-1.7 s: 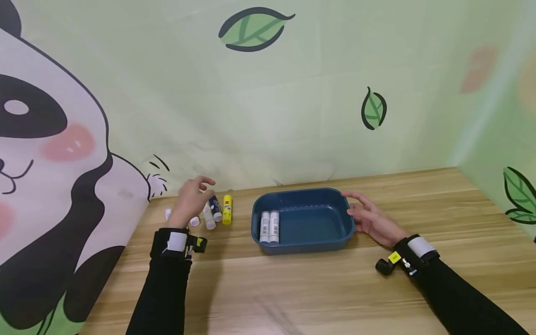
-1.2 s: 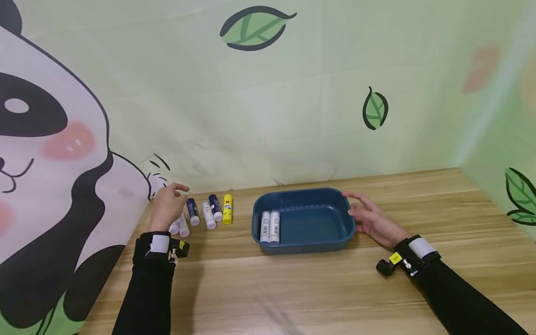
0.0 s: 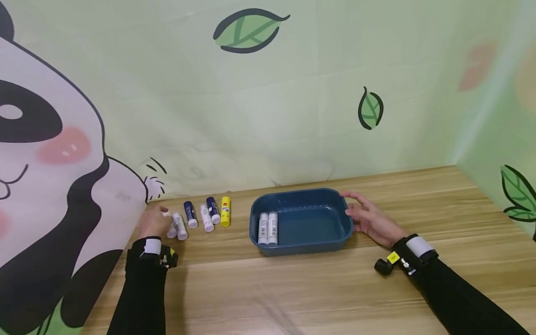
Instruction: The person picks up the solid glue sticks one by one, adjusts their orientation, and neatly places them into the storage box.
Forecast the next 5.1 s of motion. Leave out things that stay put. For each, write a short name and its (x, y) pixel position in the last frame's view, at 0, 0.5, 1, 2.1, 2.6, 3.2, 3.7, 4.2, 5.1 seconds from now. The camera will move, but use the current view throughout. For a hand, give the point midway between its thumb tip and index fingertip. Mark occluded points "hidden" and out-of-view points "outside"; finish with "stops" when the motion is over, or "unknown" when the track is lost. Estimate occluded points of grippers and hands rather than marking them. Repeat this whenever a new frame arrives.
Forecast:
white glue stick: (170, 225) (170, 225) (165, 227) (165, 224) (180, 207) (201, 199) (212, 200) (220, 198) (255, 195)
left hand: (173, 211) (172, 214) (171, 218) (174, 212) (191, 194) (208, 186) (216, 188) (225, 184) (258, 184)

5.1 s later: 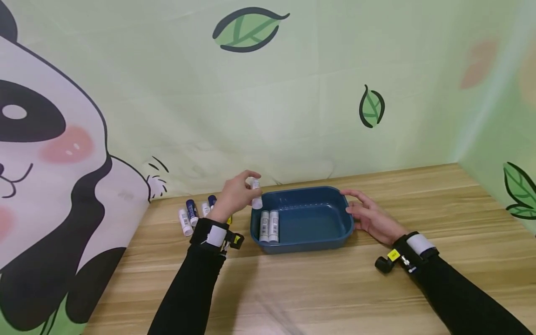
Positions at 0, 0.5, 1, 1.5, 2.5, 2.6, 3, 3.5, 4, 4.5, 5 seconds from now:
white glue stick: (255, 194) (269, 199) (276, 214) (282, 220) (283, 231) (283, 231) (282, 231) (283, 231) (283, 231) stops
left hand: (259, 182) (271, 189) (279, 203) (283, 210) (282, 221) (283, 220) (283, 219) (284, 220) (283, 221) (283, 219) (287, 204)

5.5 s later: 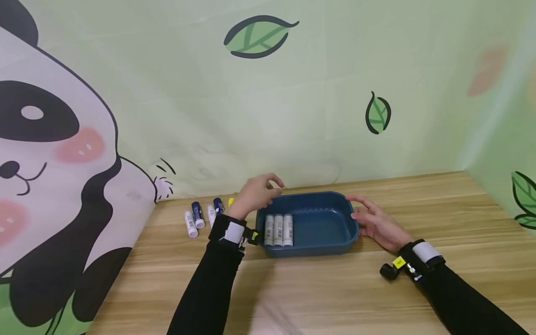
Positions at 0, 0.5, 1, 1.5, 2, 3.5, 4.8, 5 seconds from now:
white glue stick: (190, 224) (190, 224) (190, 224) (190, 224) (190, 224) (185, 223) (236, 203) (247, 203)
left hand: (279, 187) (247, 176) (219, 179) (194, 193) (192, 207) (193, 212) (246, 195) (255, 195)

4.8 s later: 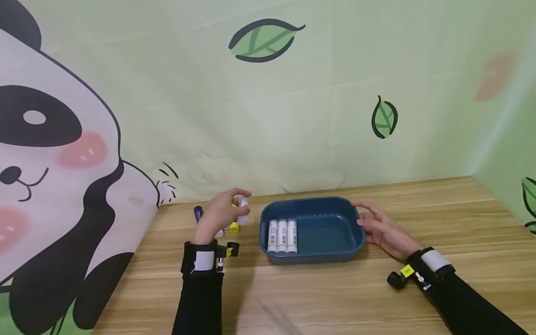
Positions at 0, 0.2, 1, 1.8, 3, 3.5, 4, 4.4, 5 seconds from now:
white glue stick: (242, 210) (253, 210) (279, 219) (299, 228) (301, 242) (302, 241) (302, 241) (302, 239) (302, 236)
left hand: (250, 200) (260, 200) (283, 211) (301, 220) (298, 234) (297, 234) (300, 233) (303, 231) (307, 207)

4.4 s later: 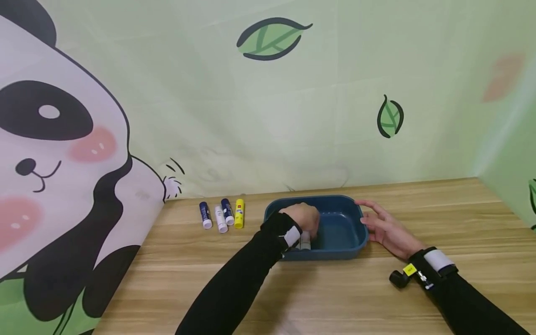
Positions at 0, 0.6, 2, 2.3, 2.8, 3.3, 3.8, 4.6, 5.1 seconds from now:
navy blue glue stick: (205, 215) (205, 215) (205, 215) (205, 215) (205, 215) (205, 215) (207, 220) (209, 213) (217, 212)
left hand: (306, 229) (310, 205) (215, 188) (206, 195) (210, 202) (212, 209) (212, 213) (214, 203) (223, 202)

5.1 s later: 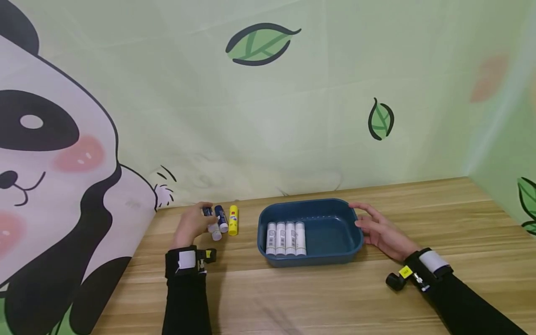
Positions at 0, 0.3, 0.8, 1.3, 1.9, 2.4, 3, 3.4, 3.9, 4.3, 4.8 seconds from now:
navy blue glue stick: (209, 219) (213, 217) (221, 216) (230, 213) (246, 209) (262, 213) (276, 219) (282, 222) (288, 225) (290, 226) (299, 225)
left hand: (216, 209) (219, 208) (227, 205) (235, 203) (252, 199) (266, 203) (280, 208) (286, 212) (292, 215) (294, 215) (302, 216)

